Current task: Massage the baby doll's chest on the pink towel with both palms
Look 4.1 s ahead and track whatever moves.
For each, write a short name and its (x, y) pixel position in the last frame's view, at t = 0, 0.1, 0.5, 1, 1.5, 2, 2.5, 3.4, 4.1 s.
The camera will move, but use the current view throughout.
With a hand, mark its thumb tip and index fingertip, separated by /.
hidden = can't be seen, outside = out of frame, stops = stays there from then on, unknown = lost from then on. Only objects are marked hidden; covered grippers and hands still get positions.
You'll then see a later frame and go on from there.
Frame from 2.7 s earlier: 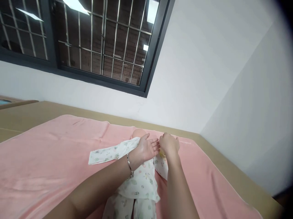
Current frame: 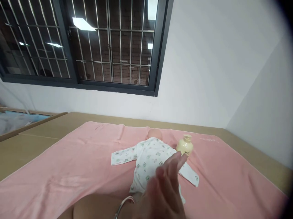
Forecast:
baby doll in white patterned pajamas: (150, 163) (150, 163) (150, 163) (150, 163) (150, 171) (148, 162) (147, 164) (154, 169) (155, 170)
right hand: outside/(130, 189) outside/(141, 181) (194, 142)/(198, 121) (152, 144)/(150, 138) (150, 149)/(153, 142) (155, 151)/(154, 145) (153, 146)/(150, 147) (158, 145)/(158, 140) (159, 145)/(160, 143)

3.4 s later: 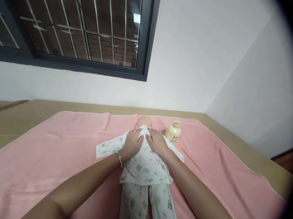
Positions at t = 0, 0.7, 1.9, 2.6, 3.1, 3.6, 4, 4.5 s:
right hand: (147, 134)/(147, 129) (148, 134)/(149, 132) (149, 136)/(148, 133) (144, 139)/(147, 130) (145, 138)/(147, 130) (144, 139)/(146, 130) (148, 135)/(147, 131) (148, 136)/(149, 130)

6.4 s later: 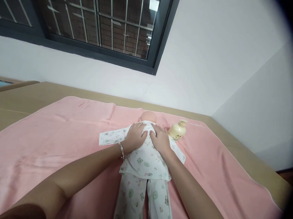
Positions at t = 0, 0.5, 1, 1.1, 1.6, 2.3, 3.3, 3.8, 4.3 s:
left hand: (146, 130)/(148, 126) (146, 130)/(148, 126) (146, 130)/(148, 125) (146, 131)/(147, 126) (146, 131)/(147, 126) (146, 131)/(148, 125) (146, 131)/(149, 126) (143, 128)/(144, 123) (140, 127)/(142, 120)

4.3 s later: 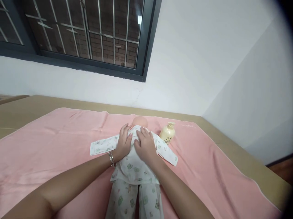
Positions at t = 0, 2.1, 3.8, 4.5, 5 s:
baby doll in white patterned pajamas: (136, 164) (126, 211) stops
left hand: (130, 133)/(132, 126) (154, 128)/(155, 130) unknown
right hand: (138, 139)/(136, 131) (162, 125)/(163, 124) unknown

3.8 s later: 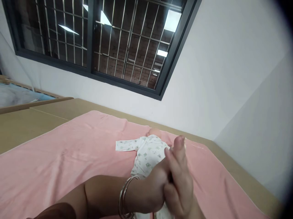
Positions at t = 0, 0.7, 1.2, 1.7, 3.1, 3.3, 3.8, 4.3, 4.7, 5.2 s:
baby doll in white patterned pajamas: (149, 164) (149, 164) (149, 164) (149, 164) (158, 163) (159, 161) (157, 152) (157, 149) stops
right hand: (162, 180)/(165, 147) (146, 169)/(151, 138) (158, 146)/(163, 124) (152, 140)/(150, 132) (153, 143)/(148, 137) (156, 141)/(153, 136) (158, 141)/(159, 142) (157, 143)/(158, 138) (158, 144)/(159, 141) (158, 144)/(158, 140)

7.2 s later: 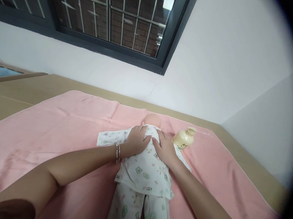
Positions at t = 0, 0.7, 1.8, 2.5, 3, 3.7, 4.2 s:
left hand: (149, 135)/(150, 130) (151, 137)/(150, 130) (150, 137)/(152, 136) (149, 138)/(150, 137) (150, 137)/(152, 132) (150, 137)/(154, 131) (149, 136)/(147, 136)

